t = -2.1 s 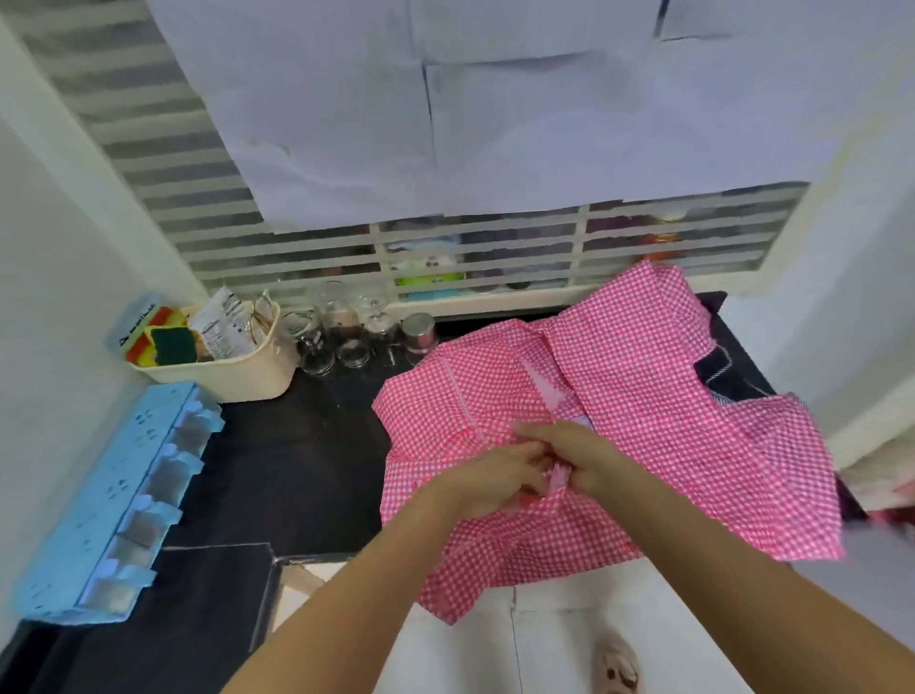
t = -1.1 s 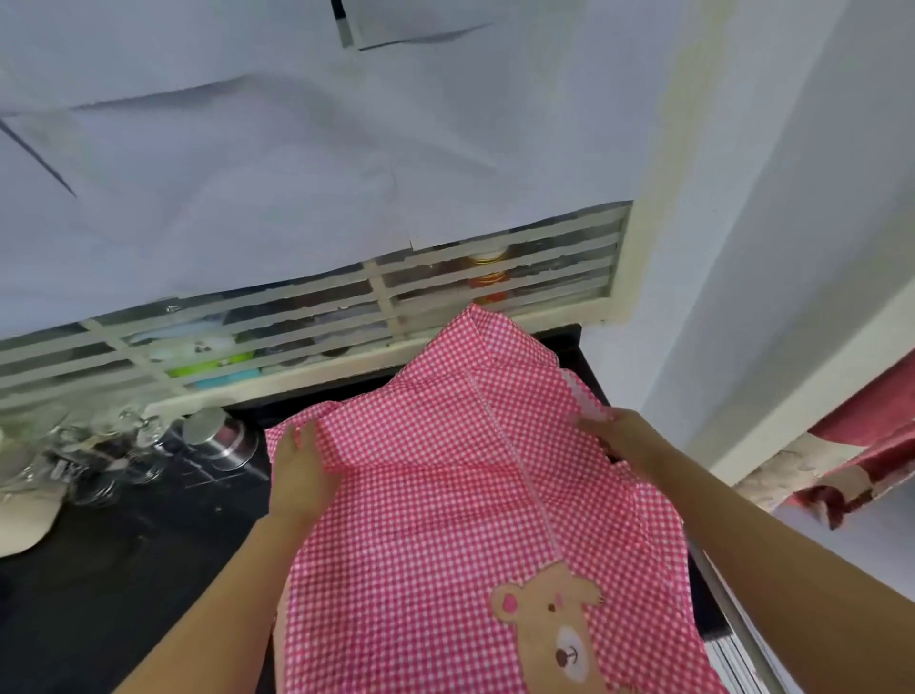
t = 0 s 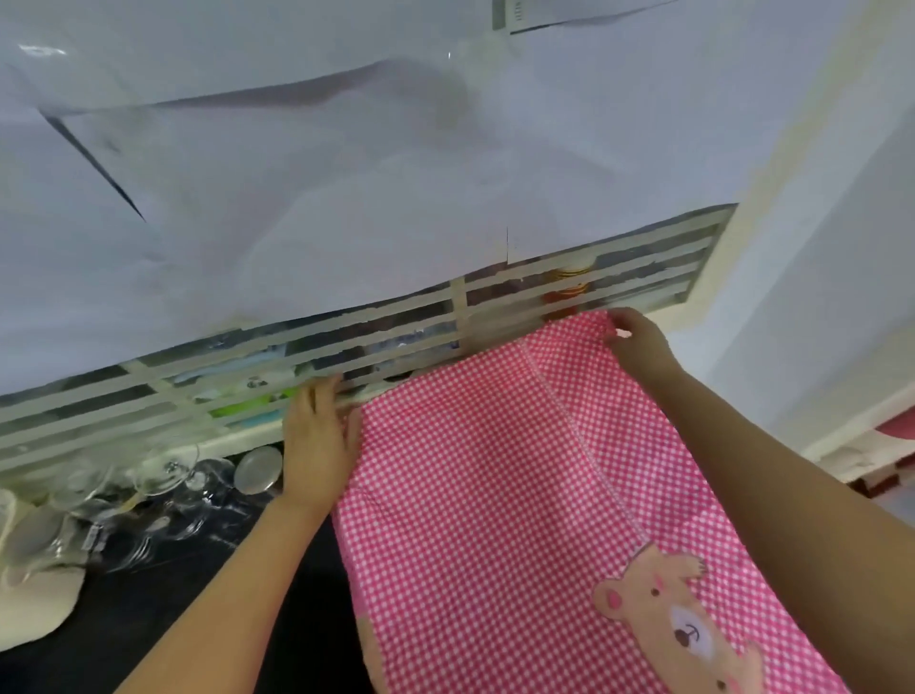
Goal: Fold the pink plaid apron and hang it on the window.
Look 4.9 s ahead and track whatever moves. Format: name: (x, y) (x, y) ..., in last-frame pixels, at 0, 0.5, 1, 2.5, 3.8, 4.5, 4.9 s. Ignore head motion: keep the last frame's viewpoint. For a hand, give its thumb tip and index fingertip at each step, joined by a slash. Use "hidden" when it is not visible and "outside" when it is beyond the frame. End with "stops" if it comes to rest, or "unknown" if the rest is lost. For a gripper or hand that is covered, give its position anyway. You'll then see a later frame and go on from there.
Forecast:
pink plaid apron: (543, 529) (562, 573) (586, 610) (625, 679) (639, 648) (575, 629) (558, 627)
left hand: (357, 407)/(344, 385) (489, 546)/(452, 497) outside outside outside (353, 638)/(339, 631) (330, 590)/(327, 585)
right hand: (594, 330)/(591, 315) (702, 523)/(683, 518) outside outside outside outside outside

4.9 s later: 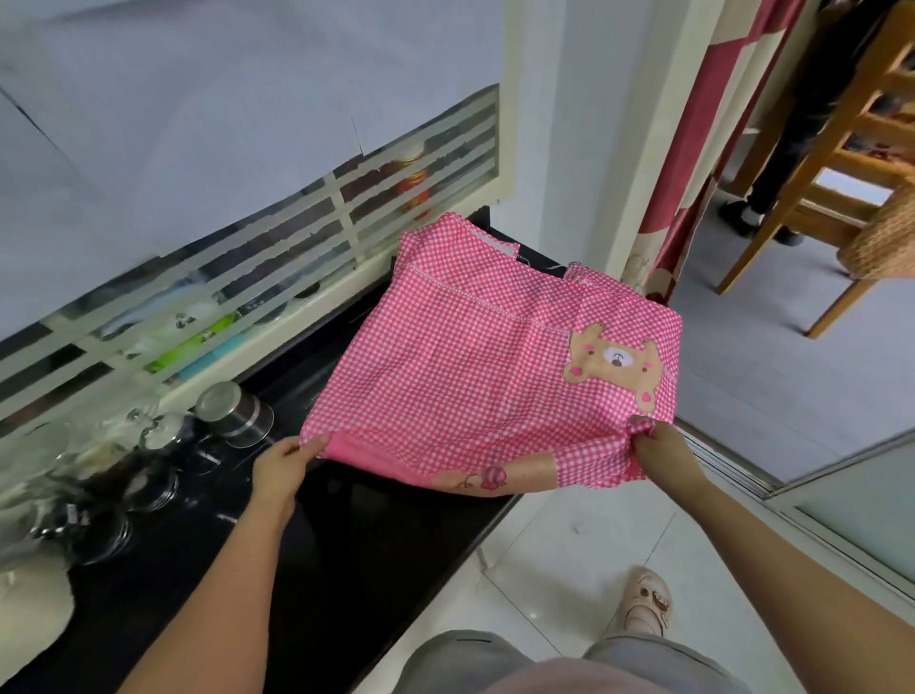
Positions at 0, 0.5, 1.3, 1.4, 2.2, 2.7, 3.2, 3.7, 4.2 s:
pink plaid apron: (493, 365) (487, 375) (492, 400) (487, 410) (514, 363) (530, 352) (533, 365) (481, 352) (462, 401)
left hand: (328, 440)/(324, 443) (287, 445)/(272, 449) (328, 473)/(326, 486) (329, 468)/(307, 481) (390, 281)/(387, 290) (411, 312)/(373, 302) (387, 388)/(352, 444) (335, 389)/(337, 403) (322, 506)/(273, 501)
right hand: (643, 441)/(636, 453) (649, 435)/(637, 444) (648, 401)/(630, 413) (652, 396)/(640, 406) (657, 291)/(650, 311) (633, 295)/(655, 297) (557, 458)/(518, 376) (612, 415)/(567, 381) (571, 360)/(557, 360)

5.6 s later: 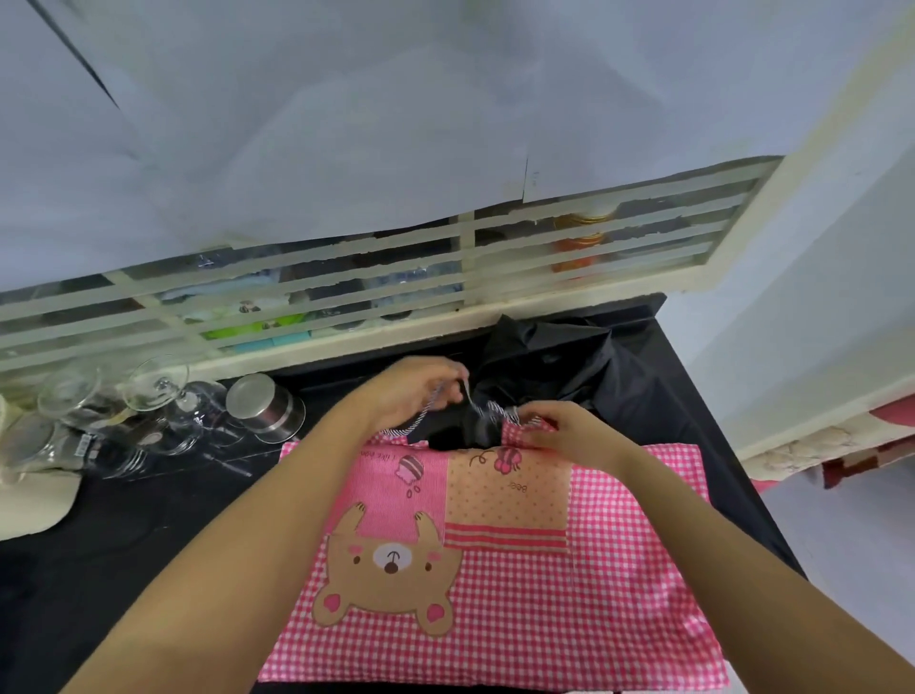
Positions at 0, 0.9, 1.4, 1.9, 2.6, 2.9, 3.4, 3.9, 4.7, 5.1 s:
pink plaid apron: (493, 561) (469, 562) (467, 571) (471, 579) (356, 583) (371, 575) (365, 542) (369, 573) (382, 549) (374, 537)
left hand: (459, 374)/(471, 379) (544, 584)/(518, 506) (555, 581)/(513, 496) (608, 674)/(567, 527) (221, 568)/(296, 566) (308, 594)/(282, 565) (290, 576)/(293, 554) (325, 681)/(351, 617) (316, 562)/(326, 527) (384, 557)/(376, 501)
right hand: (519, 437)/(505, 424) (644, 579)/(727, 559) (675, 608)/(671, 617) (624, 576)/(625, 539) (292, 626)/(282, 605) outside/(271, 615) (472, 653)/(432, 575) (454, 641)/(444, 638) (482, 515)/(490, 560) (483, 507)/(481, 549)

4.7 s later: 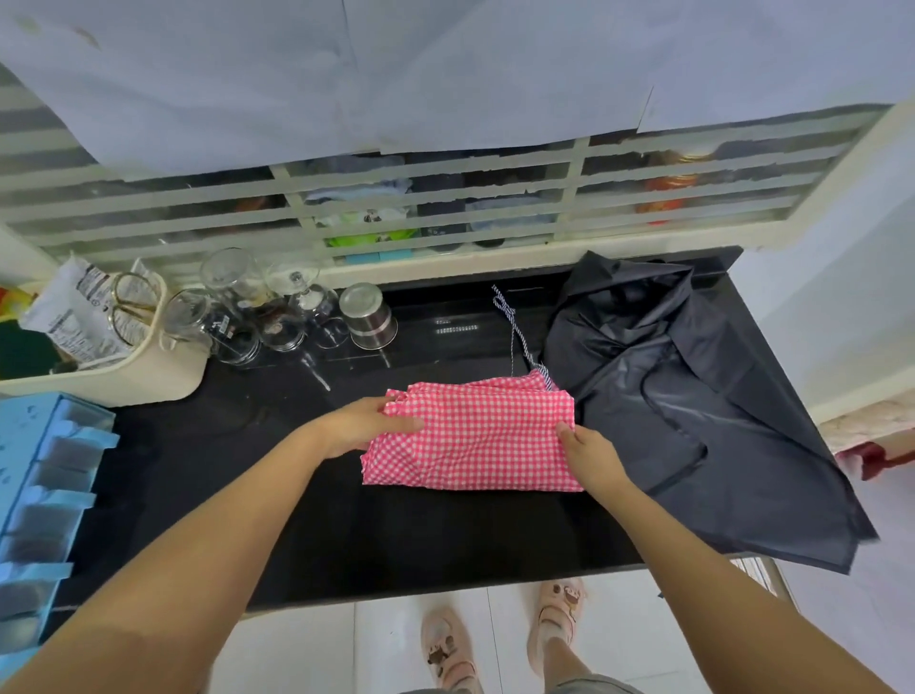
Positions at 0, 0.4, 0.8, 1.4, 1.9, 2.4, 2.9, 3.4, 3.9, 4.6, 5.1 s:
pink plaid apron: (475, 435) (467, 426) (462, 440) (460, 432) (453, 453) (457, 445) (466, 437) (479, 421) (499, 480) (539, 482) (670, 389)
left hand: (430, 428)/(425, 414) (482, 436)/(476, 391) (496, 443)/(458, 392) (448, 437)/(457, 399) (433, 529)/(436, 492) (446, 469)/(431, 464) (455, 455)/(433, 461) (459, 438)/(465, 401) (479, 506)/(489, 491) (536, 467)/(524, 460) (682, 388)/(682, 348)
right hand: (561, 420)/(566, 458) (561, 415)/(558, 449) (541, 456)/(541, 484) (547, 467)/(496, 440) (462, 552)/(453, 511) (465, 485)/(490, 490) (471, 483)/(501, 454) (497, 553)/(488, 475) (525, 485)/(514, 461) (572, 499)/(554, 502) (658, 397)/(669, 326)

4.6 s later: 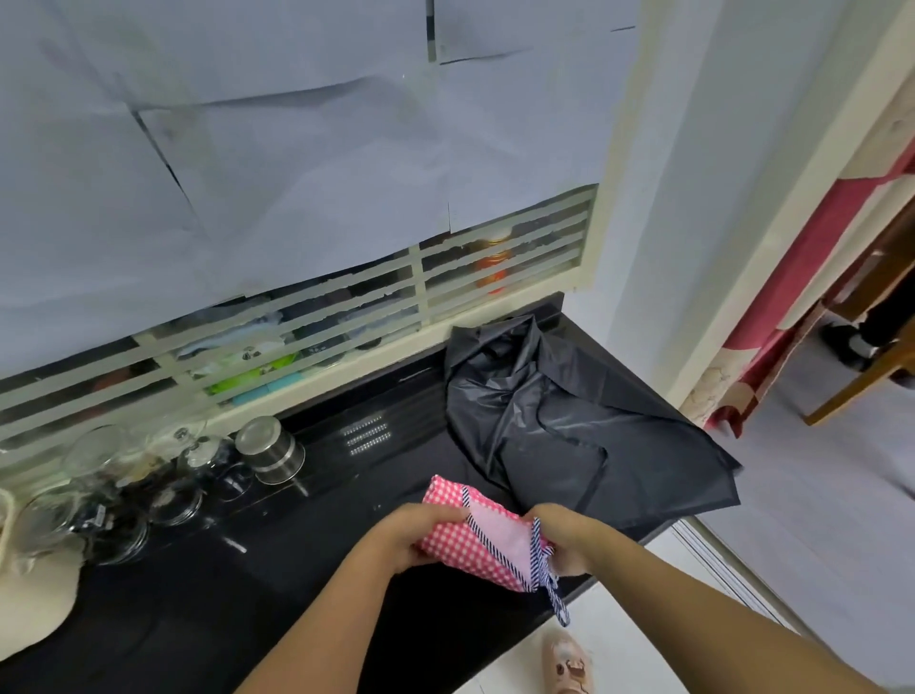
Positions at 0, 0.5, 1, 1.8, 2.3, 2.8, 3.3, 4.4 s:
pink plaid apron: (483, 537) (532, 396) (617, 393) (560, 304) (529, 299) (488, 307) (500, 308) (523, 334)
left hand: (473, 521)/(463, 522) (532, 388)/(530, 365) (627, 421)/(617, 363) (606, 292)/(565, 292) (564, 280)/(535, 295) (506, 299)/(484, 295) (516, 288)/(493, 289) (547, 335)/(528, 332)
right hand: (518, 540)/(504, 551) (527, 406)/(516, 353) (606, 377)/(590, 355) (617, 288)/(610, 288) (574, 270)/(570, 297) (577, 290)/(556, 296) (521, 305)/(534, 305) (568, 294)/(574, 306)

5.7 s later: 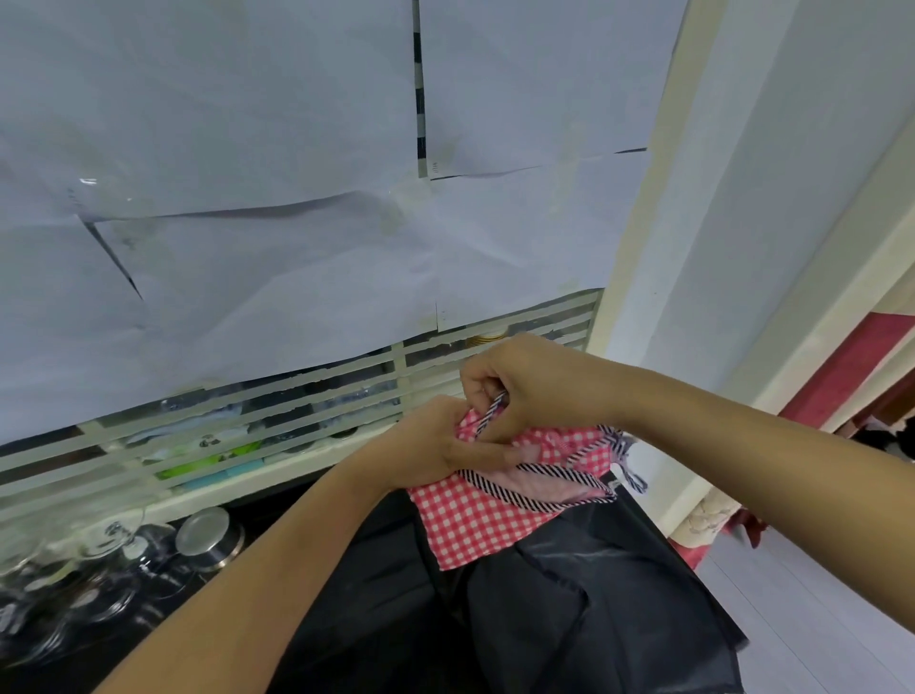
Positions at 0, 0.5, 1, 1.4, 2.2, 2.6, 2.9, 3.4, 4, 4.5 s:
pink plaid apron: (508, 484) (544, 471) (434, 370) (451, 383) (492, 389) (506, 421) (482, 429) (474, 397) (431, 373) (462, 406)
left hand: (536, 458)/(519, 438) (526, 475)/(532, 435) (412, 352)/(431, 342) (436, 362)/(437, 360) (507, 406)/(501, 378) (523, 433)/(524, 393) (503, 438)/(505, 410) (474, 396)/(471, 357) (427, 370)/(435, 352) (467, 395)/(469, 380)
right hand: (473, 441)/(489, 415) (525, 386)/(554, 389) (534, 372)/(495, 366) (538, 415)/(517, 432) (507, 390)/(507, 346) (473, 428)/(496, 342) (458, 439)/(474, 339) (613, 332)/(548, 310) (533, 354)/(522, 352) (468, 415)/(516, 402)

